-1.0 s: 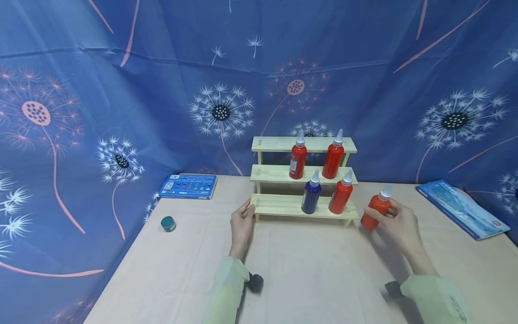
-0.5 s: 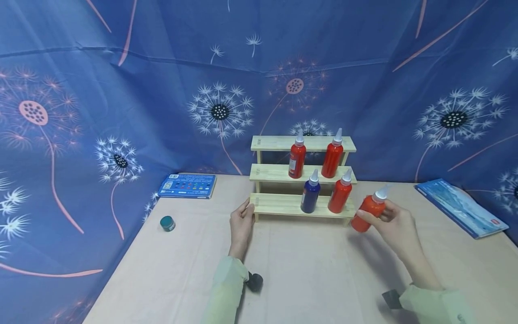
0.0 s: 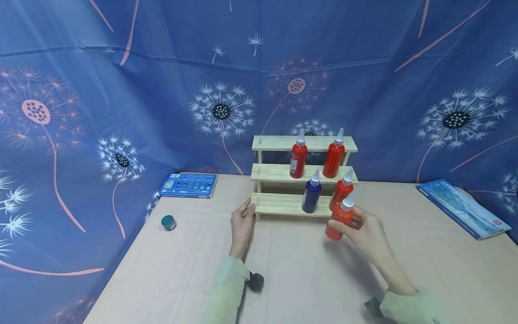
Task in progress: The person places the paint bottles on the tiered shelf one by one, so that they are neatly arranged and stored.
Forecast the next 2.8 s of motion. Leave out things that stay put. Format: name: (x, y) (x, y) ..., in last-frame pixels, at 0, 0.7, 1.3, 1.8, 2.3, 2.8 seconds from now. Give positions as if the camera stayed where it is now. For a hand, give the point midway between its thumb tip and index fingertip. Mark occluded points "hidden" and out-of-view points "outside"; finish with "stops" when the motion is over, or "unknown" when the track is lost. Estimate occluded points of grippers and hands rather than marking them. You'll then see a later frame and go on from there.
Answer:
orange-red paint bottle with white nozzle: (340, 220) (303, 214) (285, 201) (280, 193) stops
right hand: (340, 214) (303, 211) (285, 198) (280, 188) stops

